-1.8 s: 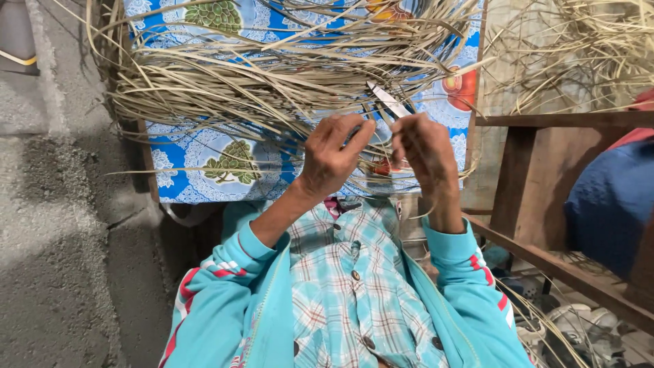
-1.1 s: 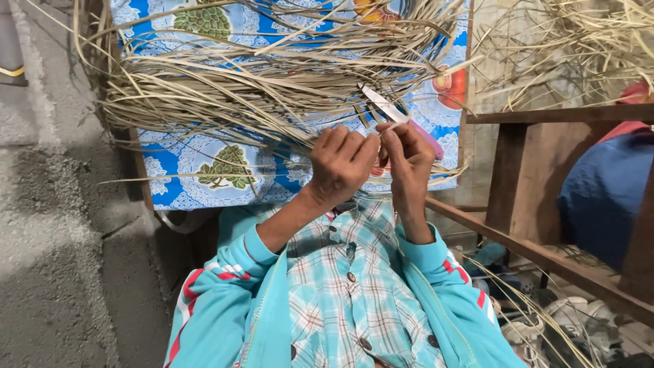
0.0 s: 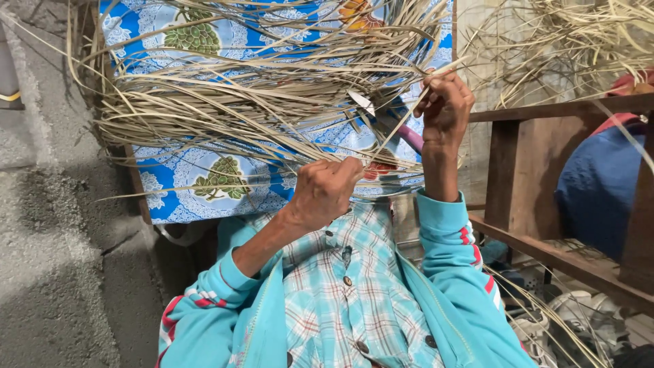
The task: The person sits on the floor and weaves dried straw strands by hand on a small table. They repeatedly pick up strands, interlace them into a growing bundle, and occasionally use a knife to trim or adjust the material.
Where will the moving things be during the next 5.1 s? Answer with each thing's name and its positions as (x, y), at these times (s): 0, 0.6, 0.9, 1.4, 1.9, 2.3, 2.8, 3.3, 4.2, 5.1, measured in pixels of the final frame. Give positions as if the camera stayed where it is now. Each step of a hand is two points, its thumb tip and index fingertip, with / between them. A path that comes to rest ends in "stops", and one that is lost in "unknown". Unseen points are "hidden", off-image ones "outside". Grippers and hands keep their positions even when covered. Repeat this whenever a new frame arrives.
woven straw bundle: (321, 156) (321, 156) (321, 156) (321, 156) (321, 156) (321, 156) (321, 156) (321, 156) (300, 167) (302, 160)
single straw strand: (401, 123) (423, 115) (394, 199) (393, 220) (429, 96) (464, 75) (494, 64) (493, 70) hidden hidden
left hand: (359, 171)/(357, 177) (335, 176)/(331, 191) (380, 196)/(373, 199) (385, 223)/(383, 223) (331, 196)/(347, 188) (360, 223)/(352, 221) (331, 225)/(324, 220) (315, 215)/(313, 217) (301, 171)/(301, 179) (312, 168)/(309, 169)
right hand: (433, 83)/(430, 87) (488, 52)/(488, 55) (383, 119)/(375, 114) (355, 144)/(352, 150) (486, 45)/(482, 51) (492, 49)/(486, 53) (528, 42)/(518, 43) (563, 25)/(548, 29) (337, 178)/(333, 180) (326, 163)/(329, 166)

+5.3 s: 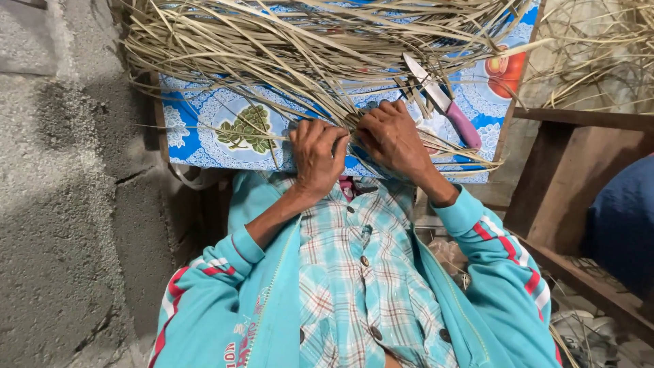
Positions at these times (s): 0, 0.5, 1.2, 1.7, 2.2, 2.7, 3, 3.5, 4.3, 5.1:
left hand: (345, 137)/(344, 136) (338, 134)/(338, 133) (338, 132)/(338, 128) (335, 127)/(335, 125) (341, 125)/(336, 122) (340, 123)/(337, 125) (342, 122)/(338, 125) (336, 128)/(333, 126) (336, 126)/(337, 124) (337, 122)/(336, 123)
right hand: (360, 133)/(363, 135) (364, 121)/(369, 124) (345, 129)/(348, 129) (349, 144)/(349, 146) (346, 147)/(344, 143) (354, 136)/(359, 136) (349, 133)/(356, 134) (364, 122)/(363, 116) (345, 136)/(347, 133) unknown

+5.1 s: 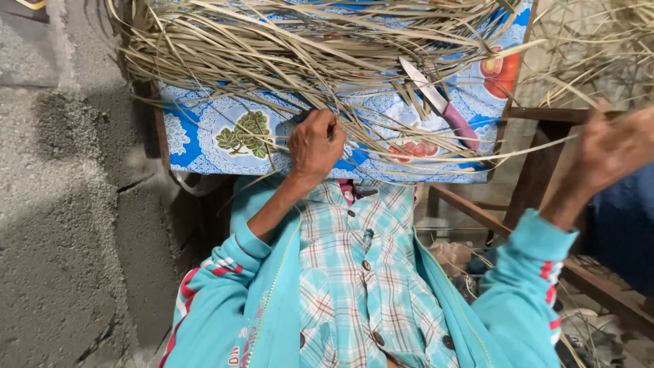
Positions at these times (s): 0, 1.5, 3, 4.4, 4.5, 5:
woven straw bundle: (344, 123) (342, 120) (349, 115) (345, 110) (347, 109) (354, 119)
left hand: (335, 125)/(333, 125) (335, 125)/(334, 129) (345, 120)/(341, 119) (340, 118)/(331, 125) (342, 118)/(334, 124) (346, 124)/(347, 126)

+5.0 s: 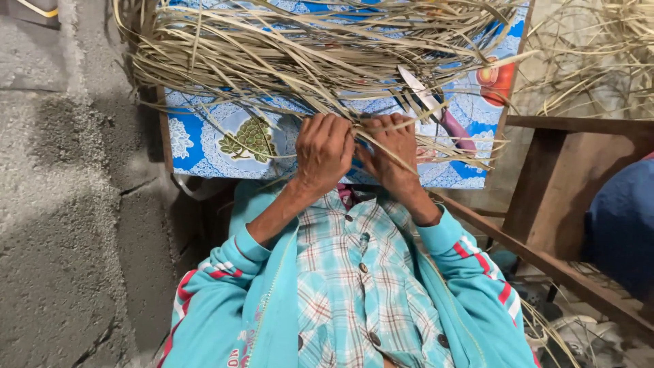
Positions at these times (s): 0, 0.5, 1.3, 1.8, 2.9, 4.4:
left hand: (348, 130)/(349, 132) (372, 159)/(358, 137) (381, 134)/(385, 127) (358, 119)/(364, 99) (292, 68)/(313, 76) (357, 174)/(355, 176)
right hand: (355, 147)/(361, 125) (368, 141)/(364, 136) (369, 153)/(378, 152) (368, 144)/(372, 156) (364, 148)/(361, 142) (434, 121)/(447, 102)

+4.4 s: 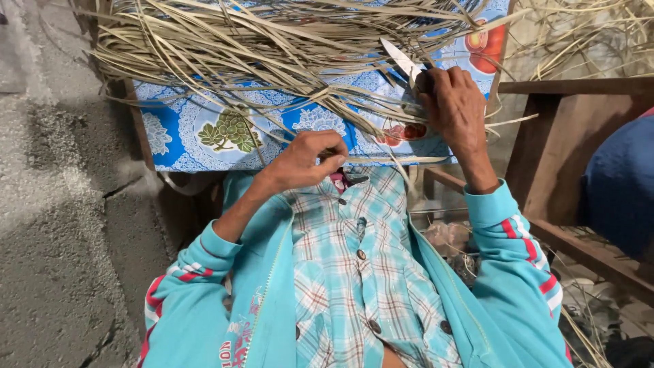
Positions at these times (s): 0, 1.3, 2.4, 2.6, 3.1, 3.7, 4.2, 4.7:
knife with pink handle: (418, 79) (434, 84) (418, 93) (410, 105) (422, 46) stops
single straw strand: (383, 159) (392, 99) (410, 91) (407, 90) (402, 57) (438, 95) (450, 135) (429, 104)
left hand: (344, 159)/(342, 161) (336, 117)/(336, 122) (408, 97)/(410, 97) (403, 98)/(404, 97) (382, 59)/(381, 61) (379, 68)/(378, 72) (427, 142)/(428, 128) (379, 99)/(380, 107)
right hand: (421, 97)/(433, 75) (434, 84)/(421, 81) (419, 87)/(410, 107) (413, 91)/(406, 116) (412, 58)/(428, 70) (529, 73)/(539, 51) (489, 112)/(476, 120) (527, 97)/(480, 91)

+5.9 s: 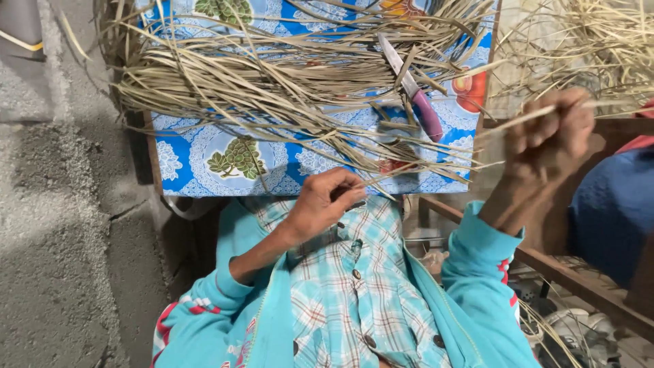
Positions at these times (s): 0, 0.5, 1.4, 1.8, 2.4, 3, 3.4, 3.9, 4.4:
single straw strand: (475, 136) (486, 103) (497, 80) hidden hidden hidden hidden hidden hidden
left hand: (363, 192)/(361, 191) (342, 206)/(348, 209) (323, 162)/(329, 158) (361, 166)/(361, 164) (337, 172)/(338, 172) (339, 166)/(342, 167) (341, 163)/(344, 167) (349, 170)/(353, 174) (278, 148)/(321, 110)
right hand: (574, 104)/(558, 106) (533, 68)/(528, 67) (542, 72)/(564, 61) (365, 159)/(369, 156) (447, 95)/(451, 102) (397, 155)/(389, 141) (427, 182)/(437, 156) (378, 141)/(367, 147) (374, 154)/(359, 154)

